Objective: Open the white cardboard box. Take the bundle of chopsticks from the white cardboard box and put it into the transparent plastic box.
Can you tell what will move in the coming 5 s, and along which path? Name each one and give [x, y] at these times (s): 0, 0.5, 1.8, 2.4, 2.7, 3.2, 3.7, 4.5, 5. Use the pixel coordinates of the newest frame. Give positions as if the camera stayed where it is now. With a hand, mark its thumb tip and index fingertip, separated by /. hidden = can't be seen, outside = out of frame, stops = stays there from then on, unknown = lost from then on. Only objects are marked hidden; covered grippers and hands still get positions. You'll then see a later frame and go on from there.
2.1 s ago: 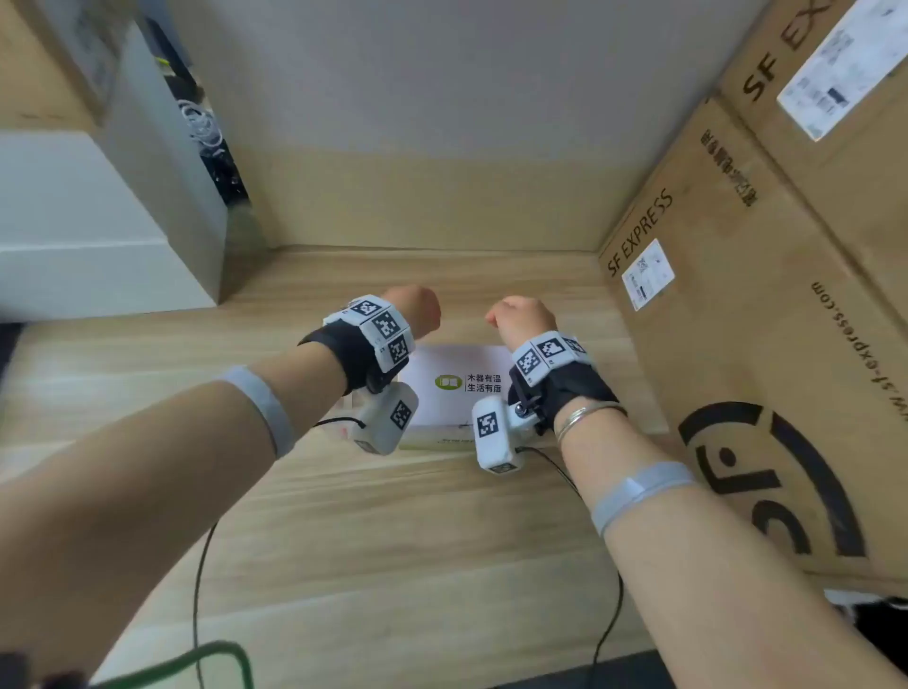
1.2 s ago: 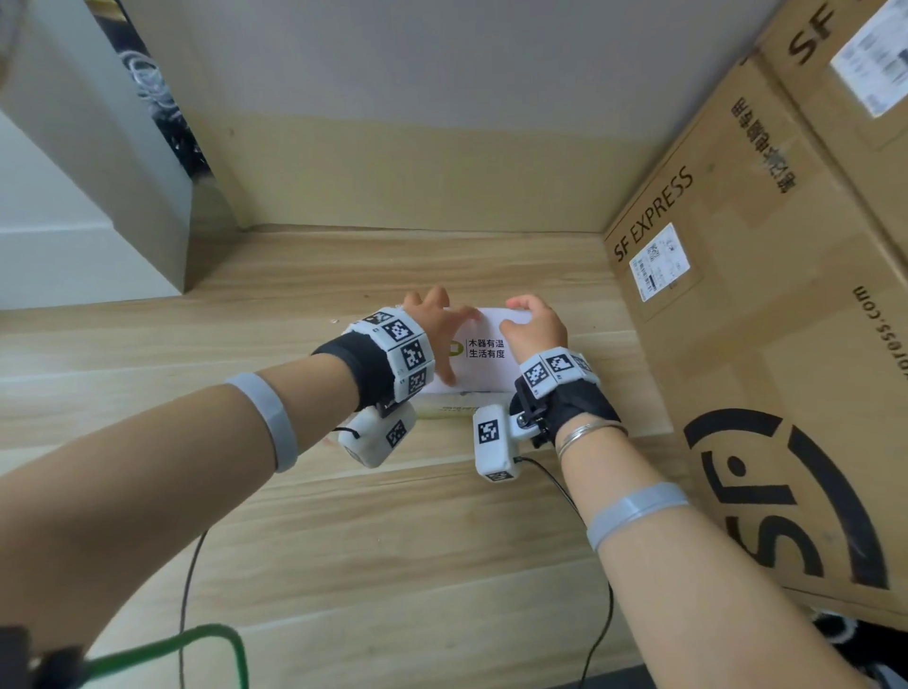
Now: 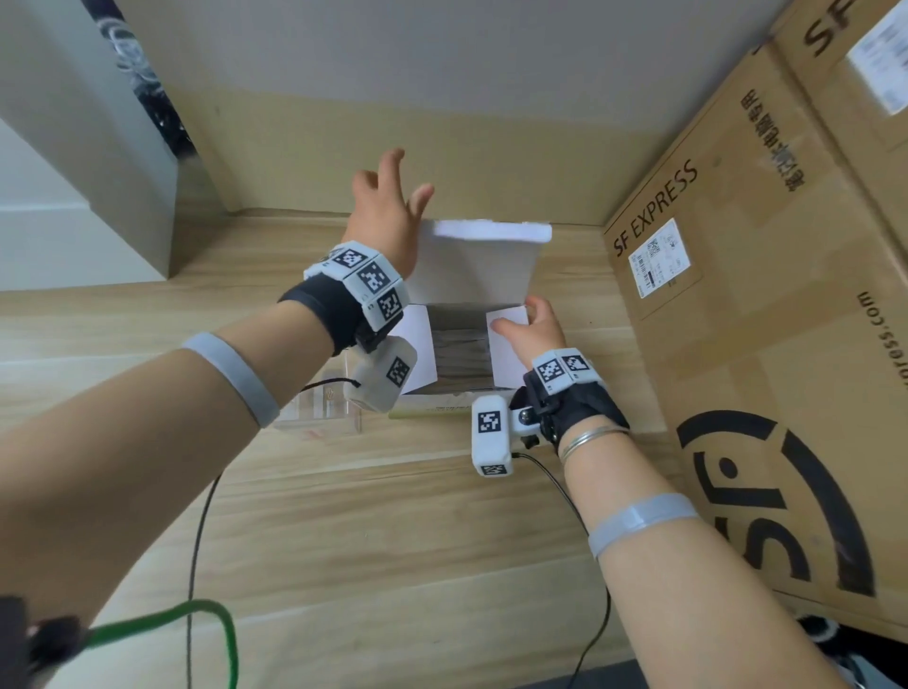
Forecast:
white cardboard box: [465, 348] [464, 345] [466, 353] [455, 349] [464, 344] [483, 334] [481, 338] [463, 343] [434, 339]
bundle of paper-wrapped chopsticks: hidden hidden hidden hidden hidden hidden hidden [455, 330] [467, 298]
left hand: [427, 181]/[399, 149] [444, 340]/[438, 290] [387, 336]/[419, 291] [401, 309]/[397, 319] [406, 313]/[407, 312] [416, 325]/[431, 271] [406, 329]/[429, 278] [403, 307]/[404, 294] [415, 327]/[410, 270]
right hand: [494, 321]/[523, 299] [500, 327]/[538, 282] [542, 339]/[538, 331] [485, 321]/[470, 332] [447, 345]/[448, 319] [446, 360]/[452, 355] [439, 365]/[443, 347] [426, 330]/[432, 326] [444, 270]/[445, 276]

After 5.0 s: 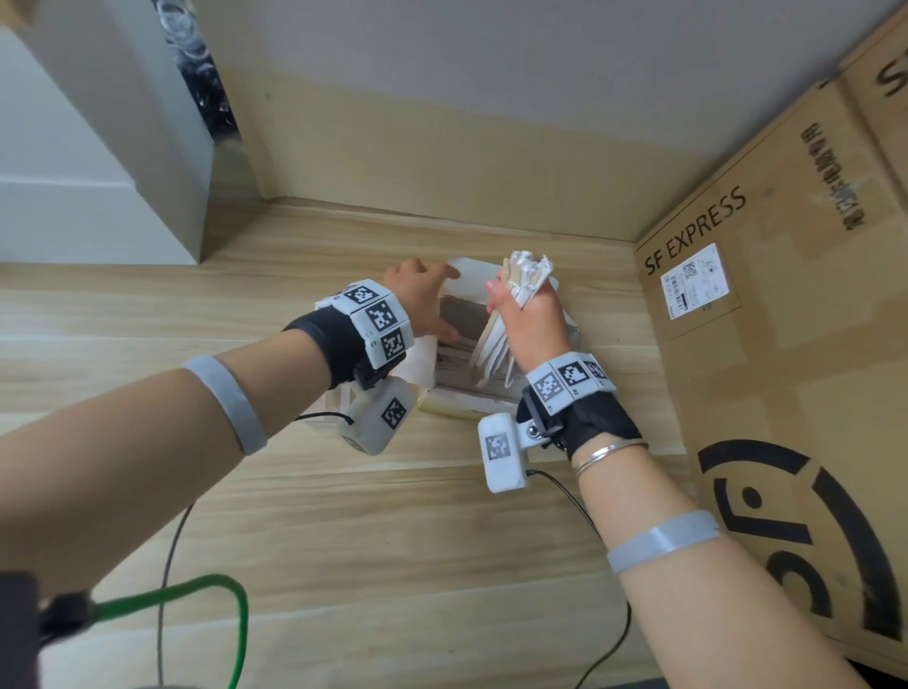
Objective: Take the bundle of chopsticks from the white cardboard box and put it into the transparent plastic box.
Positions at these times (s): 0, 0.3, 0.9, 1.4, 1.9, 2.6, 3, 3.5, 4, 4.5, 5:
white cardboard box: [487, 352] [486, 353] [486, 353] [486, 353] [486, 353] [486, 353] [486, 353] [486, 353] [505, 351] [520, 353] [535, 347]
bundle of paper-wrapped chopsticks: [511, 310] [524, 279] [531, 286] [499, 284] [434, 258] [374, 279] [354, 332] [360, 322] stops
left hand: [457, 335]/[452, 275] [508, 367]/[495, 286] [502, 358]/[497, 325] [401, 320]/[425, 297] [384, 346]/[387, 340] [373, 295]/[375, 302] [361, 296]/[382, 296] [374, 282]/[399, 274] [463, 321]/[466, 274] [450, 311]/[463, 259] [452, 322]/[466, 246]
right hand: [493, 280]/[493, 286] [507, 245]/[511, 248] [485, 277]/[490, 287] [473, 257]/[480, 276] [417, 233]/[429, 249] [360, 273]/[366, 278] [358, 310]/[365, 280] [421, 277]/[406, 274] [491, 306]/[474, 307] [485, 335]/[472, 341] [481, 365]/[486, 363]

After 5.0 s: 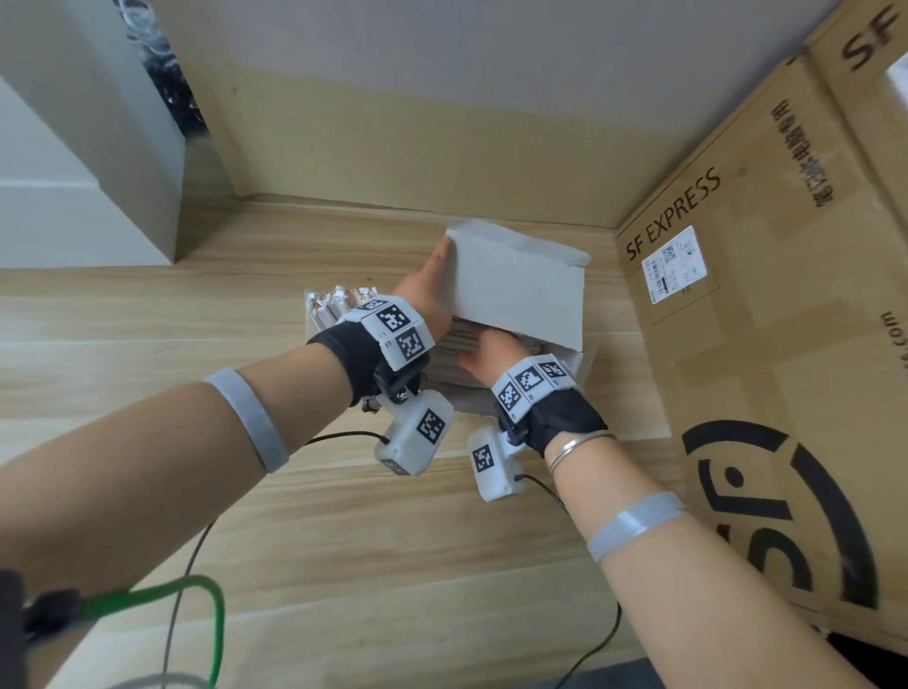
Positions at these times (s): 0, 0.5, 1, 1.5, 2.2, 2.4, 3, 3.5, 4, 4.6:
white cardboard box: [508, 334] [506, 332] [509, 338] [509, 334] [489, 329] [487, 327] [480, 329] stops
bundle of paper-wrapped chopsticks: hidden hidden hidden [456, 360] [474, 318] [472, 305] [421, 245] [366, 293] [365, 326] hidden
left hand: [428, 313]/[440, 236] [423, 314]/[434, 232] [420, 317]/[423, 244] [423, 310]/[439, 262] [415, 299]/[439, 273] [410, 298]/[439, 270] [355, 314]/[373, 276] [328, 291]/[337, 295] [329, 290]/[351, 286] [425, 280]/[438, 272]
right hand: [461, 356]/[466, 353] [463, 367]/[469, 339] [474, 355]/[477, 348] [466, 379]/[472, 374] [449, 329]/[462, 343] [443, 313]/[460, 325] [386, 202]/[399, 247] [327, 275]/[335, 284] [349, 312]/[346, 310] [440, 292]/[438, 293]

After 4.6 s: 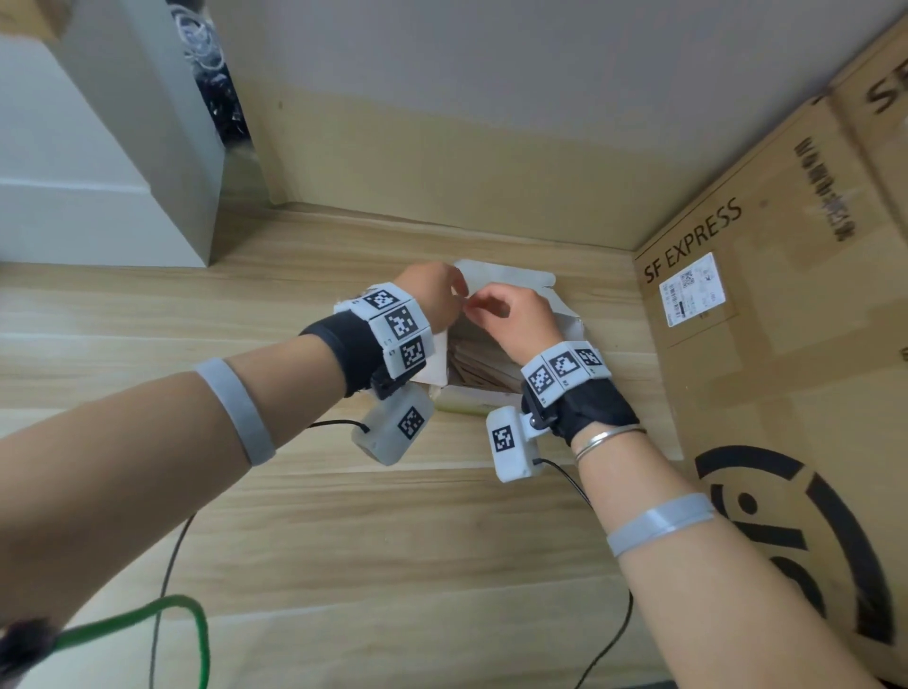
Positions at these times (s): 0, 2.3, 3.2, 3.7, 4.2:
white cardboard box: [504, 351] [543, 352] [522, 354] [512, 346] [512, 346]
bundle of paper-wrapped chopsticks: hidden hidden [504, 325] [477, 286] [414, 269]
left hand: [453, 294]/[464, 287] [460, 331]/[464, 321] [445, 328]/[464, 286] [421, 304]/[442, 265] [366, 297]/[387, 300]
right hand: [467, 306]/[464, 307] [505, 382]/[506, 373] [469, 332]/[483, 330] [438, 261]/[456, 266] [381, 235]/[400, 254]

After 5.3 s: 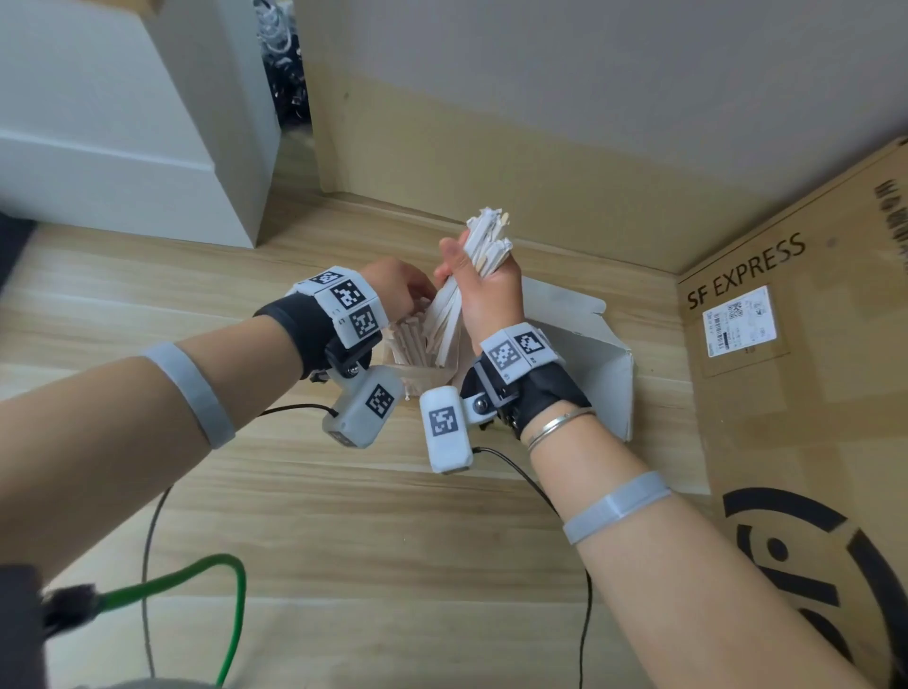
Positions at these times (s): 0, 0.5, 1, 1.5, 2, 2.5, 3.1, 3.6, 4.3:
white cardboard box: [563, 362] [563, 362] [563, 362] [563, 362] [563, 362] [567, 375] [581, 378] [599, 379] [600, 379]
bundle of paper-wrapped chopsticks: [464, 281] [447, 331] [429, 340] hidden hidden hidden hidden hidden hidden
left hand: [417, 299]/[438, 295] [406, 306]/[436, 307] [416, 308]/[436, 298] [414, 307]/[430, 298] [422, 305]/[450, 295] [529, 334]/[528, 289] [530, 362]/[502, 329] [509, 347]/[529, 301] [507, 350]/[527, 296]
right hand: [441, 239]/[452, 254] [419, 347]/[438, 298] [433, 336]/[426, 316] [422, 329]/[431, 266] [468, 295]/[462, 285] [545, 333]/[527, 347] [556, 370]/[538, 374] [547, 392]/[551, 391] [530, 406]/[534, 390]

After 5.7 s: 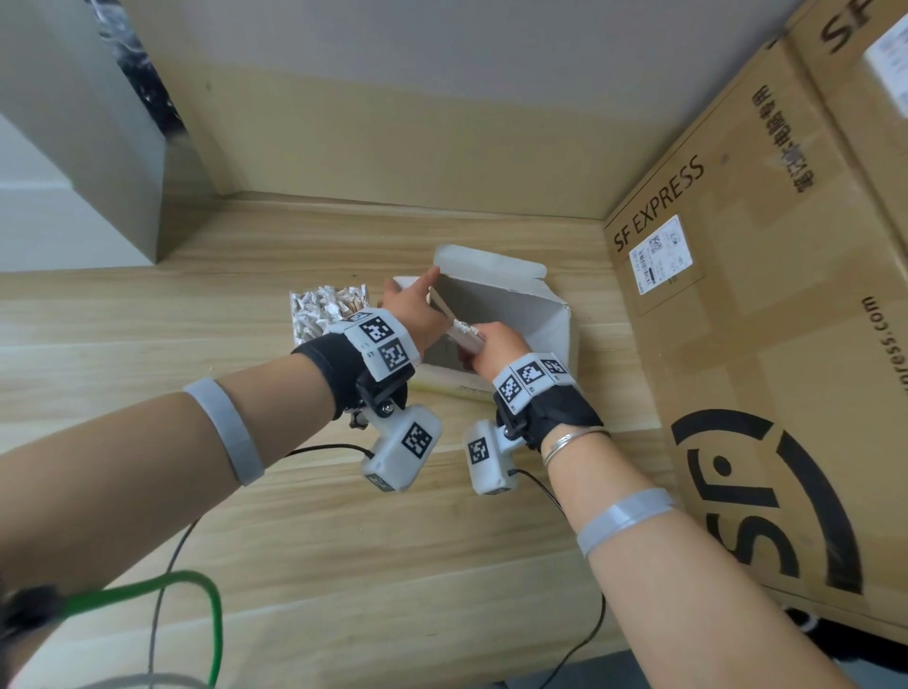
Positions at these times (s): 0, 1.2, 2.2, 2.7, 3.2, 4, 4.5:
bundle of paper-wrapped chopsticks: [463, 334] [452, 261] [347, 275] [349, 287] [349, 311] [340, 326] [355, 333]
left hand: [438, 321]/[435, 265] [398, 282]/[411, 250] [322, 288]/[320, 297] [320, 297]/[333, 299] [322, 300]/[341, 286] [330, 283]/[341, 296] [355, 317]/[334, 297]
right hand: [471, 357]/[455, 359] [427, 239]/[418, 252] [319, 244]/[317, 258] [314, 269]/[315, 276] [321, 321]/[317, 297] [347, 314]/[341, 284] [355, 300]/[360, 291]

